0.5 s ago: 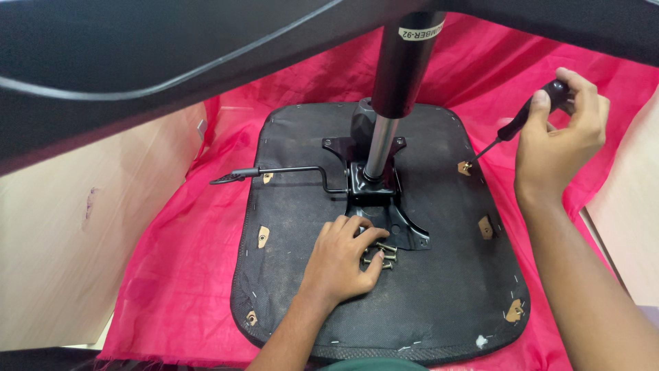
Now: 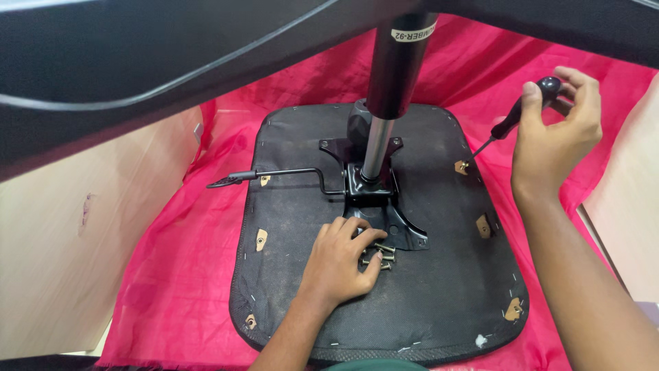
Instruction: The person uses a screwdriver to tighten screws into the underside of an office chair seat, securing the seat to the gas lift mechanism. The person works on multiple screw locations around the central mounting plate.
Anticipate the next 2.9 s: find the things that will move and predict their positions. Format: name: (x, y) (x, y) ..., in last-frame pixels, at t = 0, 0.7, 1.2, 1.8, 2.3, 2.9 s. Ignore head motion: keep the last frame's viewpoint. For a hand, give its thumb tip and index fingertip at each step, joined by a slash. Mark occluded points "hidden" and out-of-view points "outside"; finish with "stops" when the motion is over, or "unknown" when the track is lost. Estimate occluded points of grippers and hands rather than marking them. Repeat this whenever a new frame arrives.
right hand: (531, 88)/(552, 76) (533, 89)/(550, 75) (529, 96)/(545, 81) (538, 98)/(550, 75) (551, 91)/(561, 63) (526, 95)/(550, 79)

